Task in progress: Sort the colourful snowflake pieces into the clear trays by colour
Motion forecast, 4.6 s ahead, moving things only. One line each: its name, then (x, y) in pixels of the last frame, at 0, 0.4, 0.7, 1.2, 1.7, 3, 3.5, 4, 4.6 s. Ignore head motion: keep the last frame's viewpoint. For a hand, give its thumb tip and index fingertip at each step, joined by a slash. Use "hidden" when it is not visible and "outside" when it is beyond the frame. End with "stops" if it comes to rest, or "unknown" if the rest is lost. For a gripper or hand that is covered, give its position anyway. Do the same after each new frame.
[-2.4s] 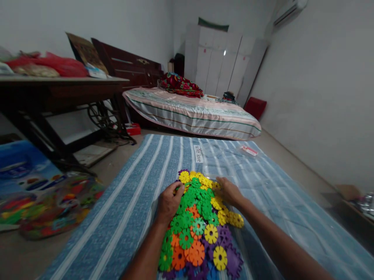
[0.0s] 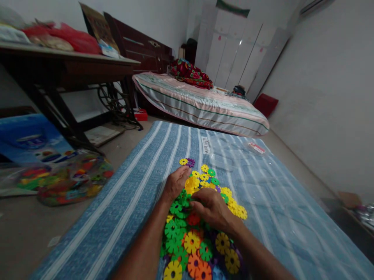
pile of colourful snowflake pieces: (199, 222) (202, 227) (200, 227) (199, 225) (197, 225) (190, 229) stops
left hand: (191, 170)/(192, 171) (200, 178)/(199, 181) (206, 183)/(204, 185) (207, 179)/(202, 187) (218, 197)/(212, 202) (177, 177)/(168, 177) (193, 188)/(188, 179) (211, 194)/(218, 187) (208, 183)/(207, 181)
right hand: (193, 202)/(192, 208) (236, 216)/(237, 213) (222, 199)/(224, 197) (202, 185)/(199, 182) (220, 191)/(220, 187) (209, 241)/(205, 220) (201, 242)/(206, 211) (205, 238)/(205, 211) (206, 237)/(206, 214)

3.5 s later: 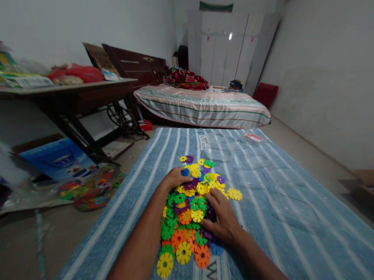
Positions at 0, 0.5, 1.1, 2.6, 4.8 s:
left hand: (192, 180)/(187, 173) (204, 181)/(212, 176) (204, 175)/(204, 173) (199, 199)/(190, 175) (193, 176)/(190, 177)
right hand: (201, 223)/(204, 197) (204, 219)/(203, 197) (204, 217)/(202, 199) (209, 210)/(206, 198) (190, 206)/(186, 204)

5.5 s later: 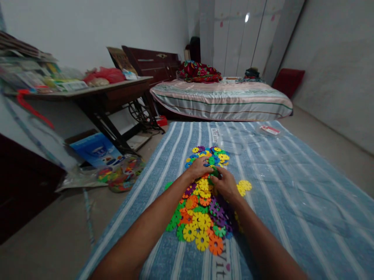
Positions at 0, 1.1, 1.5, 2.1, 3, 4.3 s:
pile of colourful snowflake pieces: (203, 198) (205, 189) (205, 178) (207, 180) (208, 181) (211, 186)
left hand: (213, 172)/(212, 159) (192, 204)/(196, 177) (203, 183)/(196, 162) (176, 220)/(177, 207) (206, 184)/(193, 169) (205, 170)/(203, 158)
right hand: (211, 177)/(210, 169) (217, 206)/(210, 183) (214, 177)/(214, 164) (222, 161)/(222, 158) (202, 161)/(202, 162) (235, 212)/(229, 190)

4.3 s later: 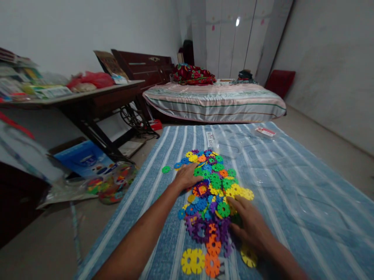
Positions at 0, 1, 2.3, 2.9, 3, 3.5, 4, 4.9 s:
left hand: (201, 177)/(199, 165) (206, 214)/(211, 196) (207, 203)/(205, 181) (202, 181)/(200, 173) (202, 183)/(200, 176) (197, 186)/(200, 183) (198, 156)/(195, 152) (203, 157)/(202, 156)
right hand: (235, 224)/(227, 200) (220, 187)/(218, 172) (214, 194)/(208, 189) (229, 246)/(221, 216) (223, 235)/(219, 209) (210, 185)/(212, 181) (223, 182)/(220, 177) (235, 186)/(233, 188)

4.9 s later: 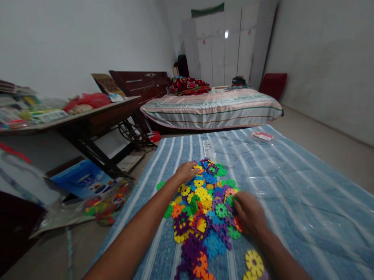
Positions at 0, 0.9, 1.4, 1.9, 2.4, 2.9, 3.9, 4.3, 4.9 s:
pile of colourful snowflake pieces: (203, 208) (204, 213) (202, 215) (203, 214) (203, 211) (202, 209) (205, 213) (208, 214) (209, 211)
left hand: (200, 169)/(199, 168) (201, 188)/(201, 190) (176, 189)/(175, 186) (176, 193)/(173, 188) (182, 204)/(179, 197) (177, 213)/(173, 205) (176, 185)/(178, 184) (174, 184)/(172, 181) (180, 186)/(179, 183)

